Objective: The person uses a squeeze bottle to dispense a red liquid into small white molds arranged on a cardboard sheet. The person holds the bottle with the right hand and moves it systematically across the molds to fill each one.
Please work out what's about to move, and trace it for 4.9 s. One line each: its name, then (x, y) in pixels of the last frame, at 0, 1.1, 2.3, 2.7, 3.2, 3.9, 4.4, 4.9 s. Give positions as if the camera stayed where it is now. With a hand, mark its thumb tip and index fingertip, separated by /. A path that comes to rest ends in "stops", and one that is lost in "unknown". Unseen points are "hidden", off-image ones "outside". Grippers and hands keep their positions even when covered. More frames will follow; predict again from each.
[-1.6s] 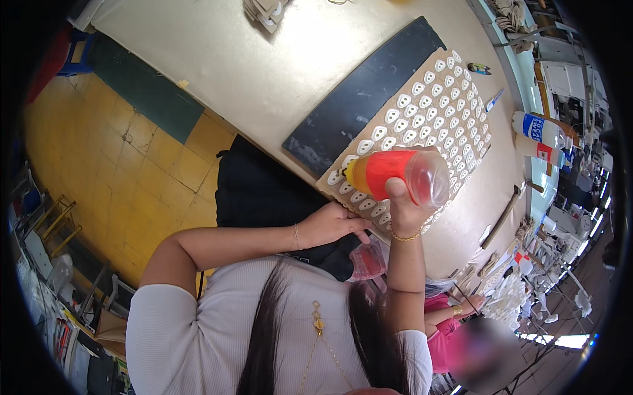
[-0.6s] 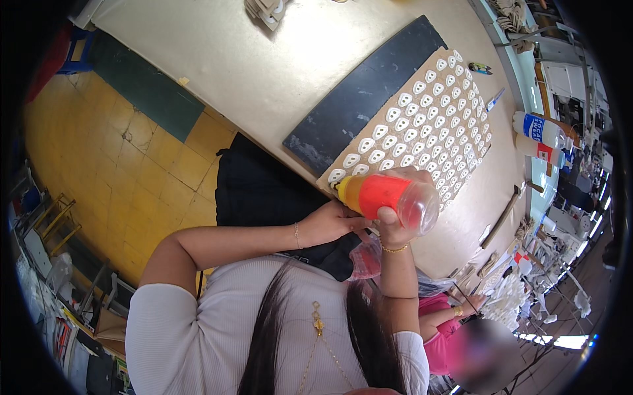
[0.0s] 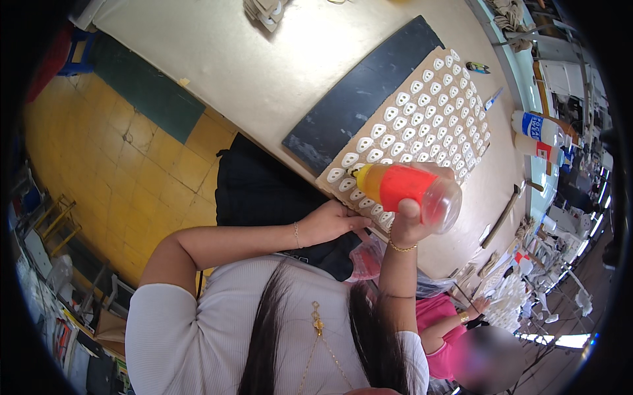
squeeze bottle with red label and yellow nozzle: (407, 191) (408, 198) (405, 198) (442, 207) (420, 201) (401, 216) (423, 209) (416, 210)
right hand: (395, 202)/(419, 165) (402, 199)/(420, 182) (395, 209)/(420, 177) (470, 222)/(457, 191) (423, 201)/(434, 185) (396, 221)/(412, 197) (422, 212)/(435, 194) (408, 212)/(426, 197)

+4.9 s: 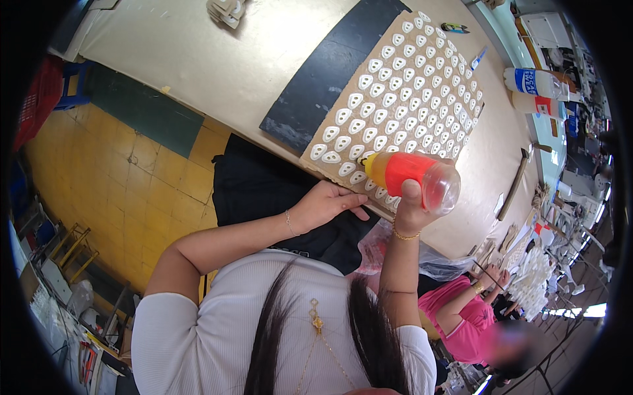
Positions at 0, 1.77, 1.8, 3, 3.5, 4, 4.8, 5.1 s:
squeeze bottle with red label and yellow nozzle: (410, 177) (427, 148) (429, 146) (434, 129) (442, 123) (431, 137) (436, 101) (445, 98)
right hand: (400, 178)/(421, 162) (415, 144)/(440, 135) (416, 142)/(442, 134) (426, 122)/(448, 116) (441, 111)/(453, 107) (422, 130)/(444, 125) (432, 87)/(448, 82) (439, 82)/(456, 82)

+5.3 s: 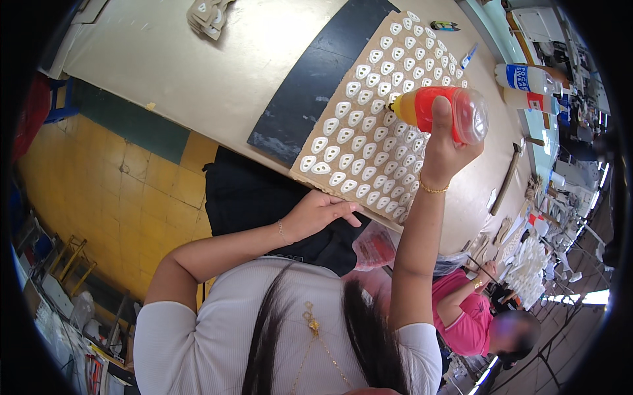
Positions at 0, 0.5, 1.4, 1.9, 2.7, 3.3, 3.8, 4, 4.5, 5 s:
squeeze bottle with red label and yellow nozzle: (438, 111) (427, 116) (477, 107) (457, 120) (450, 125) (441, 123) (492, 146) (464, 134) (461, 133) (453, 147)
right hand: (438, 96)/(450, 92) (420, 106)/(440, 99) (522, 114)/(495, 87) (477, 113)/(469, 108) (460, 115)/(462, 110) (438, 113)/(454, 109) (524, 159)/(509, 139) (481, 129)/(478, 122) (467, 121)/(471, 118) (452, 138)/(463, 134)

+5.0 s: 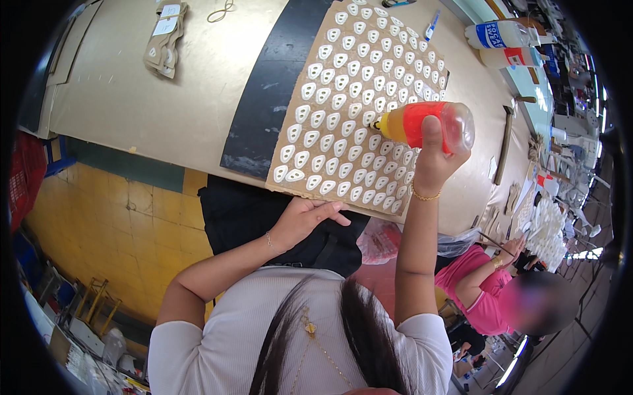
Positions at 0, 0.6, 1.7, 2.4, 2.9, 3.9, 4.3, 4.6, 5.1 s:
squeeze bottle with red label and yellow nozzle: (425, 125) (421, 112) (405, 133) (400, 127) (399, 131) (392, 143) (382, 154) (395, 157) (383, 174)
right hand: (421, 117)/(435, 109) (418, 104)/(430, 93) (399, 127)/(417, 115) (391, 122)/(412, 108) (391, 123)/(409, 109) (372, 143)/(401, 127) (371, 152)/(393, 131) (388, 154)/(406, 137) (370, 177)/(392, 158)

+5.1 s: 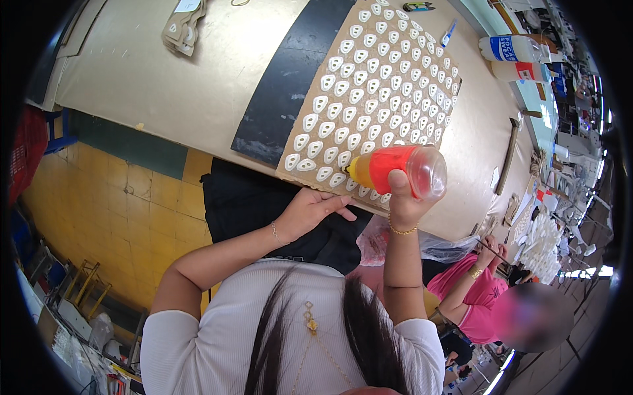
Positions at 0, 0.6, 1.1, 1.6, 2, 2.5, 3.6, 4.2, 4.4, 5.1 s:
squeeze bottle with red label and yellow nozzle: (396, 170) (411, 165) (399, 171) (389, 187) (389, 183) (437, 169) (413, 162) (414, 176) (419, 173) (406, 176)
right hand: (383, 171)/(404, 156) (411, 167)/(424, 146) (394, 168)/(411, 152) (385, 187)/(399, 172) (372, 186)/(397, 166) (468, 190)/(454, 154) (409, 160)/(426, 144) (415, 172)/(427, 160) (421, 171)/(433, 158) (394, 176)/(418, 161)

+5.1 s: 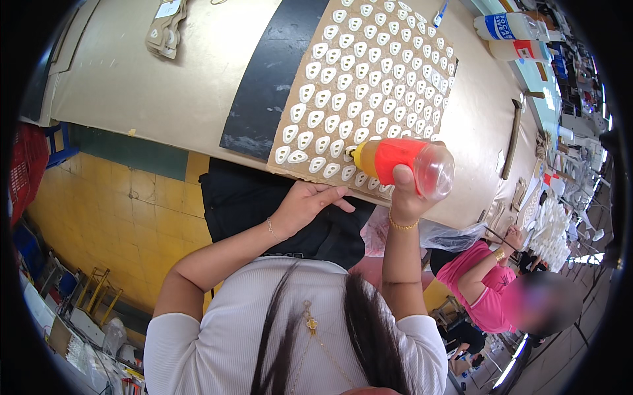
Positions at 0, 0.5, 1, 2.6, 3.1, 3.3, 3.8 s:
squeeze bottle with red label and yellow nozzle: (402, 164) (414, 146) (424, 143) (424, 119) (425, 133) (420, 136) (480, 126)
right hand: (389, 165)/(415, 147) (404, 143)/(428, 130) (413, 138)/(436, 130) (410, 112)/(434, 103) (416, 126)/(437, 118) (409, 130)/(433, 122) (522, 156)/(501, 117)

